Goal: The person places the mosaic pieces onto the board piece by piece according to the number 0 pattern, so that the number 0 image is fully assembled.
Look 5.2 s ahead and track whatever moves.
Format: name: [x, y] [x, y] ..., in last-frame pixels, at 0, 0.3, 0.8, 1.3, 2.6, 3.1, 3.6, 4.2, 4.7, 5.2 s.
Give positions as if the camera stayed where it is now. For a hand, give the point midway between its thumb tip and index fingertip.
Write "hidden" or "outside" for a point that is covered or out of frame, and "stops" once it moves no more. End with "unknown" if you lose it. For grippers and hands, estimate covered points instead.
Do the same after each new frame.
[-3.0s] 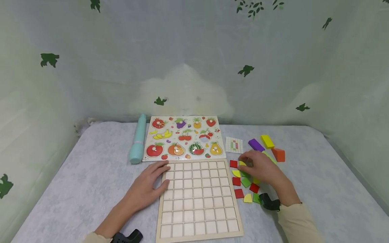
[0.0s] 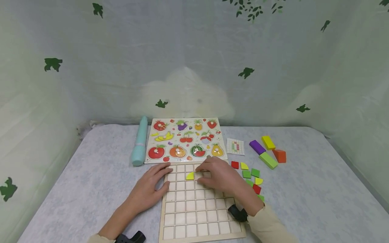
red square tile: [235, 165] [235, 165] [235, 165] [235, 165] [207, 170] [198, 175] stops
right hand: [192, 177] [205, 171] [225, 162] [235, 163] [200, 172] [192, 176] [199, 174] [222, 163] [233, 165] [233, 165]

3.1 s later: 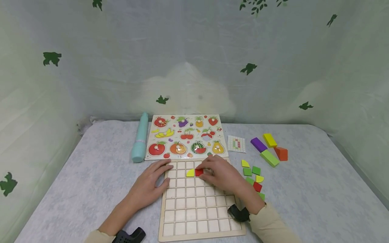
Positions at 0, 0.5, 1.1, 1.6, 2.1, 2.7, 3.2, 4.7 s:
yellow quarter-circle tile: [245, 163] [245, 163] [245, 163] [245, 163] [243, 161] [226, 162] [210, 172] [207, 172]
right hand: [193, 174] [200, 172] [223, 160] [234, 163] [234, 163] [217, 165] [200, 173] [226, 176]

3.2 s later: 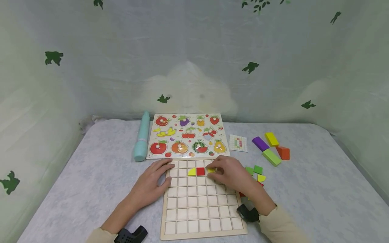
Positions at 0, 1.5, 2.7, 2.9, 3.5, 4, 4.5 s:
red square tile: [241, 182] [241, 182] [228, 174] [222, 175] [212, 178] stops
right hand: [202, 173] [228, 176] [219, 176] [214, 176] [204, 180] stops

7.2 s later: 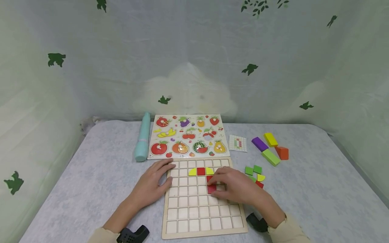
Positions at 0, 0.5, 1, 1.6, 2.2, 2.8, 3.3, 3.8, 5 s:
red square tile: [260, 184] hidden hidden [258, 185] [257, 183] [233, 183] [216, 194] [213, 200] [212, 199]
right hand: [204, 191] [215, 184] [239, 183] [252, 187] [249, 185] [226, 185] [208, 196] [205, 202] [247, 177]

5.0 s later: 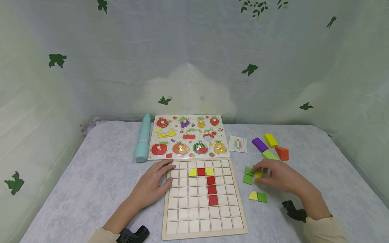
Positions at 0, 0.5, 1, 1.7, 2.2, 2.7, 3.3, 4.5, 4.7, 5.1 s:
yellow quarter-circle tile: [258, 175] [258, 176] [257, 179] [240, 185] [223, 198] [215, 209] stops
right hand: [247, 177] [250, 180] [249, 181] [232, 186] [215, 200] [207, 211] [208, 210] [240, 180] stops

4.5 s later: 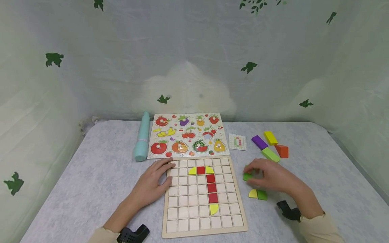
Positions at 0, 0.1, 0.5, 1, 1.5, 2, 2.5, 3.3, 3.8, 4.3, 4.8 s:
green square tile: [247, 177] [247, 177] [247, 177] [244, 179] [228, 185] [208, 203] [204, 210] stops
yellow quarter-circle tile: [253, 194] [253, 194] [253, 194] [253, 194] [253, 194] [253, 194] [253, 194] [253, 194] [253, 193] [248, 186] [233, 187]
right hand: [240, 178] [241, 178] [241, 179] [238, 180] [221, 187] [202, 205] [197, 213] [231, 188] [243, 193] [240, 188] [226, 190]

